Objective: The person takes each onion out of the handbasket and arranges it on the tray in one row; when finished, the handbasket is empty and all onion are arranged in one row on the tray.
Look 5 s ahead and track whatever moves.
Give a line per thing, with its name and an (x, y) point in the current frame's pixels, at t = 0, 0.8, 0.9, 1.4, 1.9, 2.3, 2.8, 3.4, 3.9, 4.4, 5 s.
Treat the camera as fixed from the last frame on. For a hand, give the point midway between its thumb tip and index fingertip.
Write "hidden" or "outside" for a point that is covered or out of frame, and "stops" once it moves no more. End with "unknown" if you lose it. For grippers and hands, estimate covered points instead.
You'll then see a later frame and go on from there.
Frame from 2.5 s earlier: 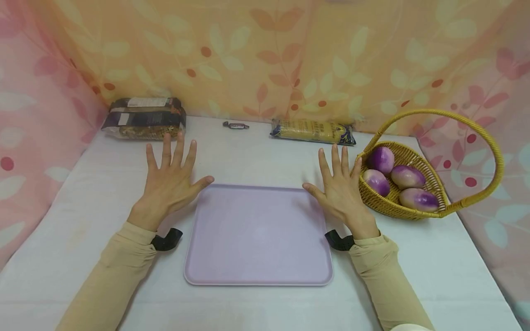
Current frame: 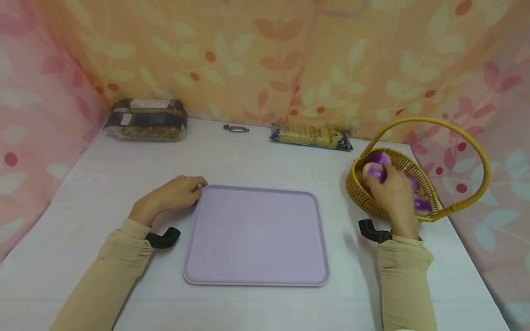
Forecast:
purple and white onion: (374, 174) (290, 188) (283, 194) (262, 206) (235, 209) (219, 209) (207, 212) (209, 210) (214, 206) stops
purple and white onion: (419, 206) (419, 206) (419, 206) (419, 206) (419, 206) (419, 206) (419, 206) (419, 206) (419, 206) (412, 203) (406, 201)
right hand: (376, 168) (290, 190) (282, 197) (260, 208) (232, 211) (216, 213) (203, 215) (207, 213) (287, 168) (404, 175) (407, 197)

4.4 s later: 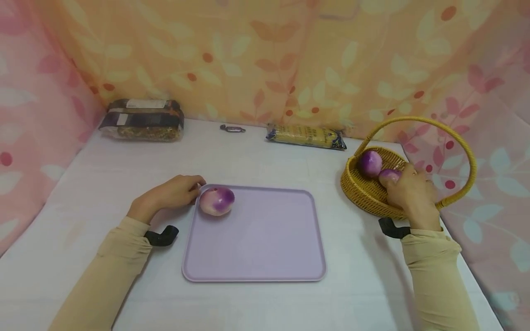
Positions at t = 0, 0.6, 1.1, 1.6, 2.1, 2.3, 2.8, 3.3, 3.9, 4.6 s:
purple and white onion: (401, 198) (398, 197) (398, 194) (357, 166) (289, 196) (284, 199) (272, 200) (259, 199) (245, 199) (243, 199)
right hand: (396, 173) (399, 194) (399, 191) (355, 164) (287, 200) (281, 205) (268, 206) (256, 204) (242, 205) (240, 204)

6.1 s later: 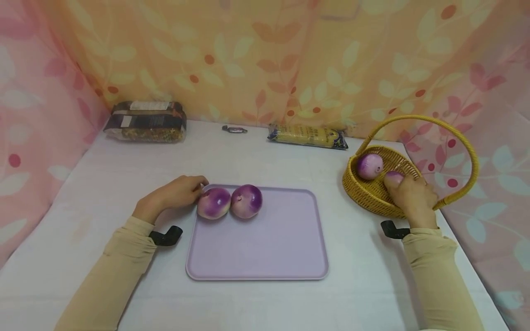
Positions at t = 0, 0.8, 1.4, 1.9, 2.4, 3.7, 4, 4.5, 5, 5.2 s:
purple and white onion: (397, 182) (397, 182) (345, 167) (294, 193) (285, 195) (276, 195) stops
right hand: (400, 181) (399, 178) (347, 169) (294, 197) (284, 200) (300, 175) (364, 153) (366, 160) (368, 166) (377, 163)

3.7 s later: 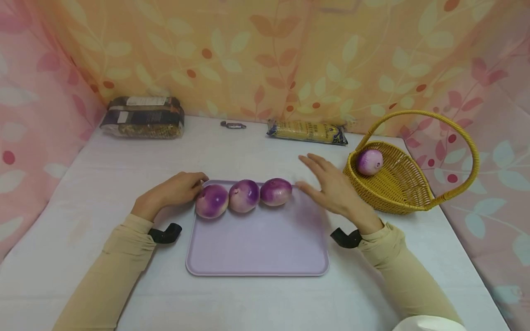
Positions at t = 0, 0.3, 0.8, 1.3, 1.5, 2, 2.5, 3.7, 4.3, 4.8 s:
purple and white onion: (370, 162) (367, 162) (367, 163) (372, 166) (378, 162) (355, 168) (319, 198) (302, 199) stops
left hand: (203, 185) (203, 185) (203, 186) (203, 185) (203, 185) (203, 185) (203, 185) (203, 185) (203, 185) (195, 158)
right hand: (300, 172) (364, 149) (366, 156) (368, 162) (377, 160) (352, 168) (317, 200) (299, 197) (298, 199) (324, 163)

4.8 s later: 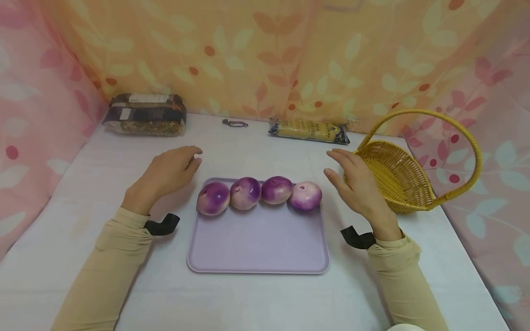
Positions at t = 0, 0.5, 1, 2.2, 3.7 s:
left hand: (197, 156) (188, 140) (219, 180) (229, 194) unknown
right hand: (326, 162) (340, 156) (308, 173) (283, 198) unknown

